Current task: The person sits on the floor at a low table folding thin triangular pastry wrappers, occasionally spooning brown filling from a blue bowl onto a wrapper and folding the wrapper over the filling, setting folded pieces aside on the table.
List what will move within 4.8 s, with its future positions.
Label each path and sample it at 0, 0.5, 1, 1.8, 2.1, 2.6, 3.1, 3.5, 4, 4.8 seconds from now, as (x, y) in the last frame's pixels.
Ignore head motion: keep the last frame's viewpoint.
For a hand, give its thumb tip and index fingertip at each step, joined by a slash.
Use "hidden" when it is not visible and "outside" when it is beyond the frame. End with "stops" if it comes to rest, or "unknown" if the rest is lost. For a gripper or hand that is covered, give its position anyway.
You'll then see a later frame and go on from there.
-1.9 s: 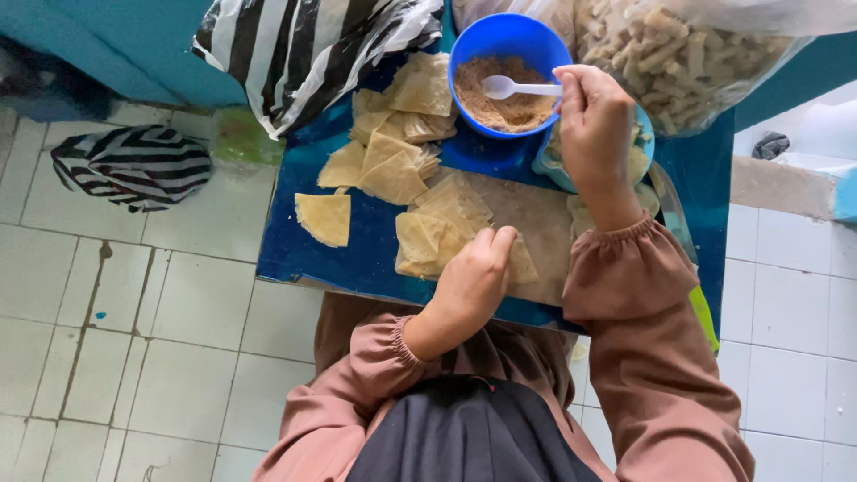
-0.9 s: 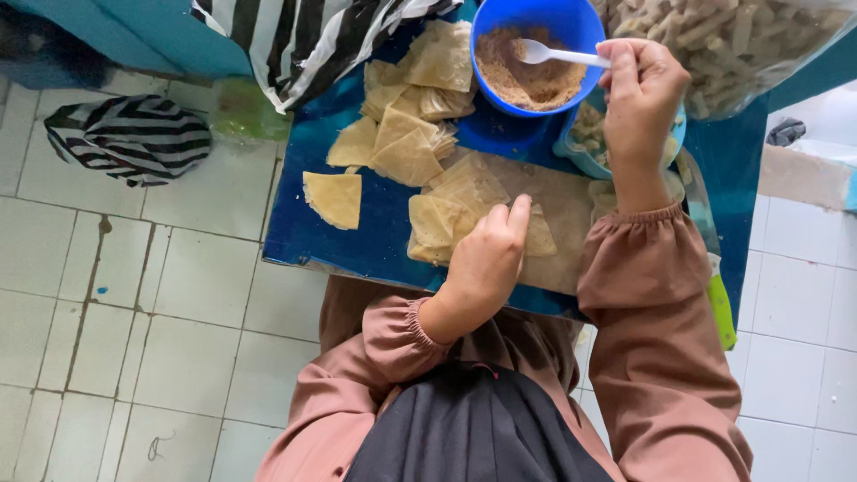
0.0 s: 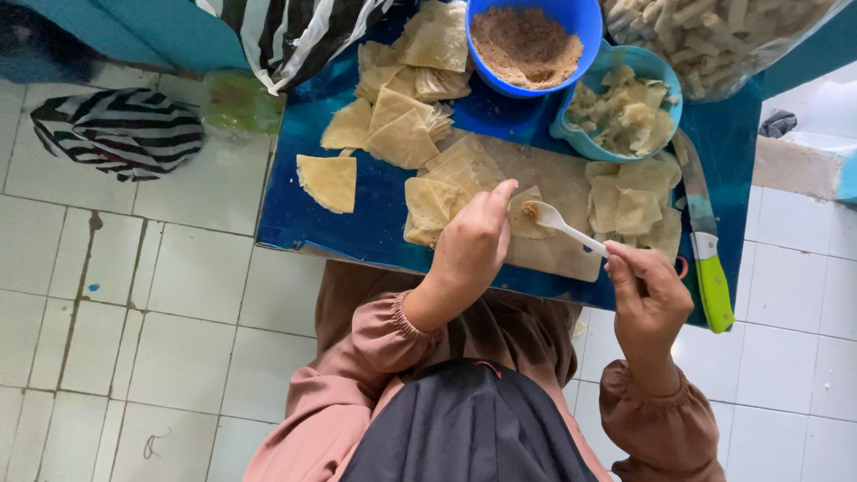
white plastic spoon: (568, 230) (563, 237) (590, 210) (531, 55) stops
left hand: (504, 215)/(511, 179) (510, 218)/(516, 173) (518, 219)/(525, 174) (525, 223)/(521, 214) (529, 222)/(520, 213) (521, 224)/(521, 208) (505, 241)/(517, 223) (518, 216)/(519, 206) (514, 215)/(508, 208) (514, 206)/(514, 198)
right hand: (612, 256)/(614, 244) (595, 269)/(602, 261) (641, 234)/(636, 226) (561, 192)/(571, 191) (550, 228)/(558, 225) (539, 218)/(548, 206) (538, 237)/(537, 219) (537, 221)/(542, 216) (541, 222)/(547, 222) (545, 213)/(551, 207)

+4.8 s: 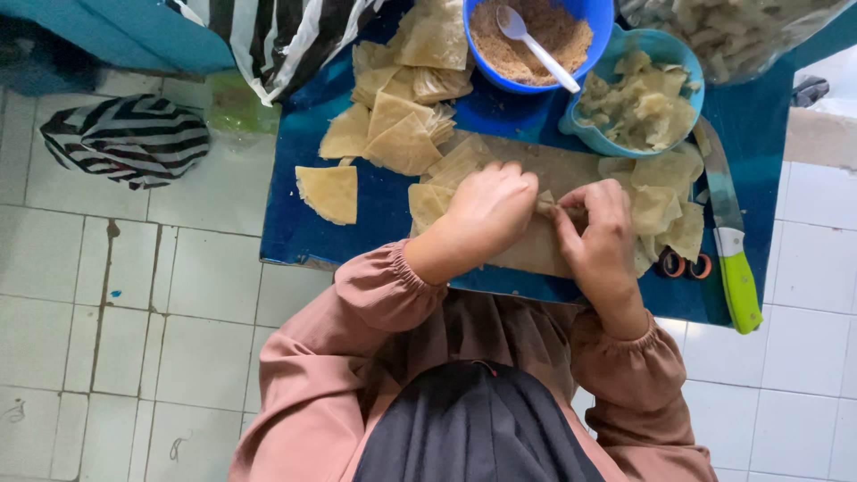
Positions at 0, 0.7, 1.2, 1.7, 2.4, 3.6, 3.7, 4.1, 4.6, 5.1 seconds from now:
white plastic spoon: (536, 48) (536, 48) (536, 48) (536, 48) (536, 48) (536, 48) (536, 48) (536, 48) (542, 24) (590, 16)
thin triangular pastry wrapper: (545, 205) (553, 188) (571, 172) hidden hidden hidden hidden hidden hidden hidden
thin triangular pastry wrapper: hidden hidden hidden hidden (437, 207) (546, 177) (539, 212) (541, 212) (554, 216) (551, 219)
left hand: (524, 205)/(524, 196) (434, 207)/(429, 190) (435, 208)/(428, 186) (445, 213)/(439, 196) (410, 213)/(404, 198) (438, 245)/(438, 231) (457, 242)/(460, 227) (506, 220)/(505, 215) (526, 224)/(531, 210) (524, 233)/(533, 214)
right hand: (557, 212)/(564, 205) (558, 203)/(564, 190) (583, 178)/(594, 171) (707, 69)/(719, 48) (448, 241)/(443, 228) (568, 215)/(557, 202) (571, 249)/(552, 231) (602, 158)/(611, 135) (562, 22)/(565, 15) outside

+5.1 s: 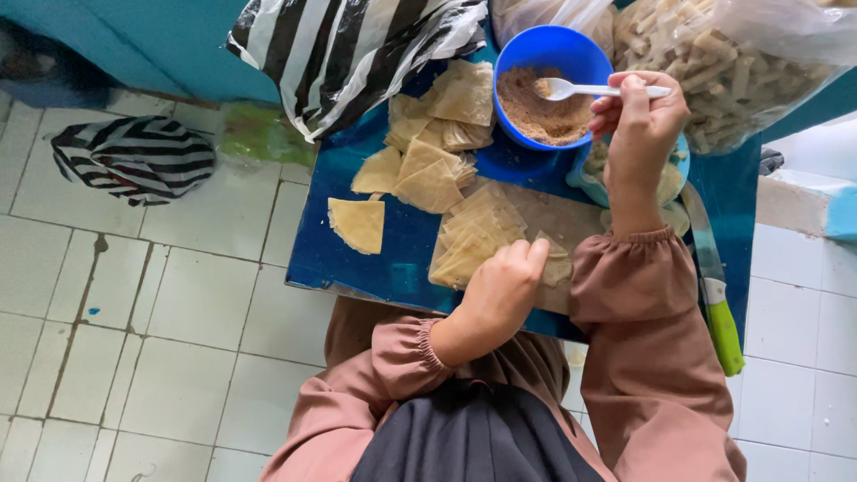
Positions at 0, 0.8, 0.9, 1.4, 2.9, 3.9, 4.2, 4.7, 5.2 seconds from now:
white plastic spoon: (595, 90) (590, 287) (580, 296) (614, 240) (562, 114) stops
thin triangular pastry wrapper: (553, 261) (541, 260) (542, 261) (548, 261) (540, 254) (536, 251) (536, 246) (538, 247) (534, 239)
left hand: (527, 272)/(536, 255) (518, 266)/(524, 229) (519, 266)/(525, 224) (531, 266)/(535, 219) (527, 274)/(539, 263) (518, 265)/(525, 258) (526, 248)/(519, 239) (526, 254)/(539, 235) (518, 264)/(527, 236)
right hand: (631, 76)/(618, 77) (612, 304)/(603, 289) (594, 315)/(591, 302) (630, 257)/(637, 247) (557, 281)/(551, 265) (548, 267)/(547, 259) (547, 254)/(549, 247) (542, 259)/(541, 249) (550, 261)/(543, 238)

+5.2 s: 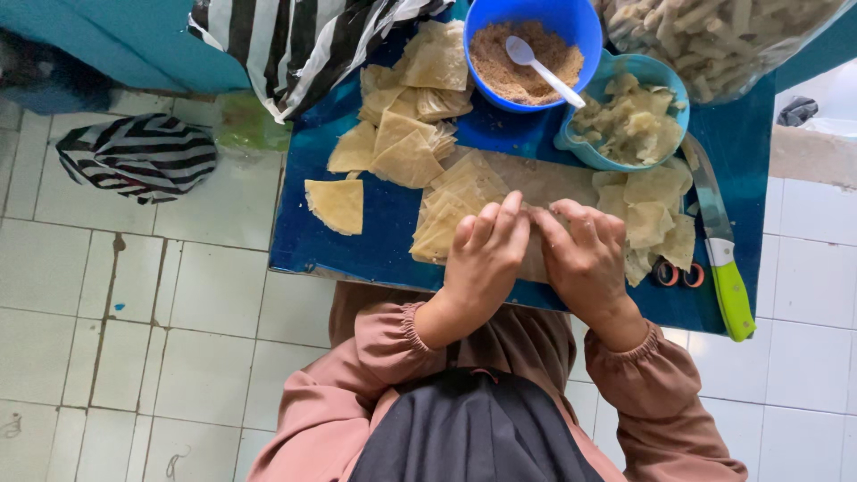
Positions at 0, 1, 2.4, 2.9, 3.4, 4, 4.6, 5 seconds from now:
white plastic spoon: (544, 71) (544, 71) (548, 61) (562, 44) (589, 198) (560, 267) (573, 31) (557, 62)
thin triangular pastry wrapper: hidden hidden (550, 234) (542, 236) (526, 241) stops
left hand: (512, 236)/(520, 207) (438, 202)/(435, 182) (520, 243)/(523, 235) (509, 247)/(509, 244) (506, 236)/(494, 236) (499, 246)/(499, 228) (519, 249)/(509, 244) (519, 257)/(510, 250)
right hand: (545, 231)/(535, 207) (742, 8)/outside (570, 72)/(577, 68) (612, 25)/(591, 29) (669, 201)/(639, 191) (597, 293)/(590, 277) (628, 25)/(621, 4) (549, 257)/(566, 245)

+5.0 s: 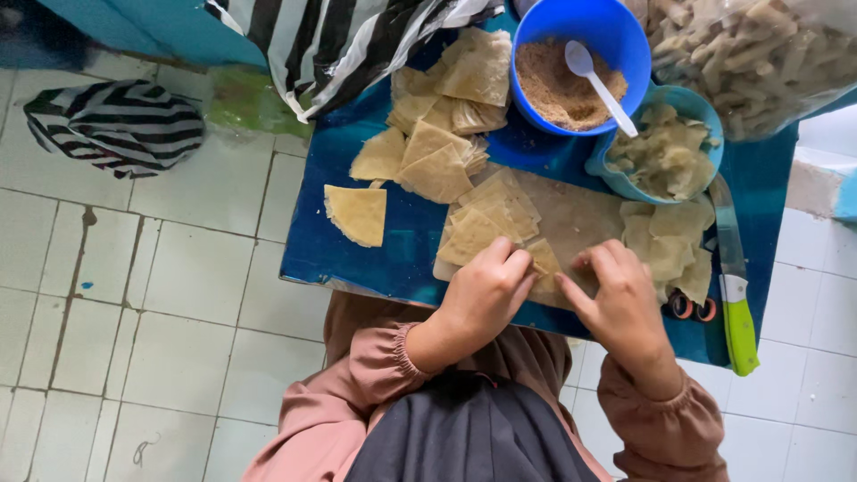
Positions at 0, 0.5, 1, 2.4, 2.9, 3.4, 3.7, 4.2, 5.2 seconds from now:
thin triangular pastry wrapper: (542, 266) (539, 269) (540, 265) (536, 262) (533, 254) (534, 254) (534, 252) (533, 252) (530, 229)
left hand: (533, 277)/(524, 269) (529, 280)/(522, 271) (529, 280)/(535, 261) (506, 282)/(515, 271) (522, 252)/(518, 243) (514, 273)/(527, 258) (513, 265)/(518, 253) (524, 259)/(534, 239) (504, 236)/(517, 194)
right hand: (562, 278)/(580, 268) (555, 288)/(566, 284) (547, 272)/(552, 265) (537, 282)/(541, 272) (542, 269)/(543, 260) (540, 272)/(544, 264) (542, 262)/(548, 262) (538, 268)/(544, 255) (539, 239)/(545, 223)

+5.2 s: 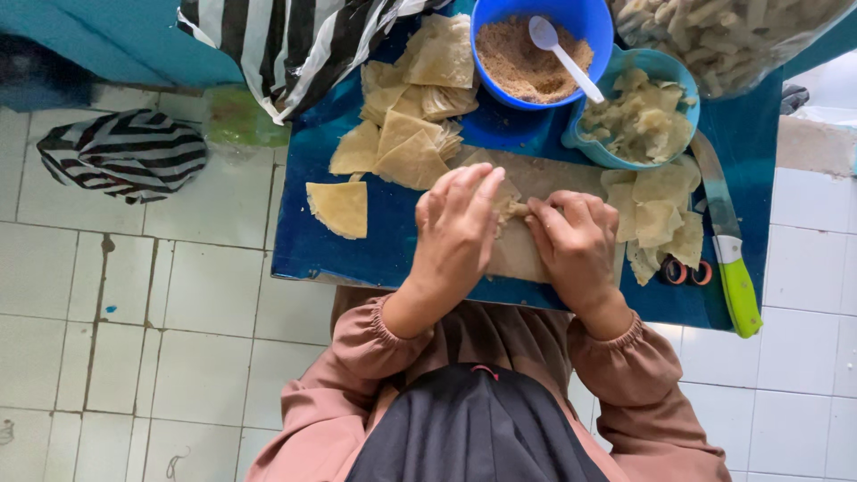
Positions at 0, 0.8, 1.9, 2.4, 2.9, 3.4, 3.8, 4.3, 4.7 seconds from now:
white plastic spoon: (565, 59) (565, 59) (565, 59) (567, 62) (573, 37) (613, 163) (578, 259) (570, 260) (617, 203)
left hand: (491, 218)/(499, 174) (456, 199)/(453, 188) (516, 246)/(507, 234) (530, 248)/(529, 241) (513, 243)/(520, 227) (510, 246)/(512, 221) (509, 240)/(512, 211) (508, 242)/(513, 208) (522, 241)/(525, 212)
right hand: (529, 219)/(532, 202) (730, 5)/outside (583, 230)/(584, 196) (606, 63)/(608, 59) (622, 14)/(604, 21) (694, 166)/(665, 159) (623, 280)/(610, 264) (613, 285)/(606, 273) (690, 220)/(657, 208)

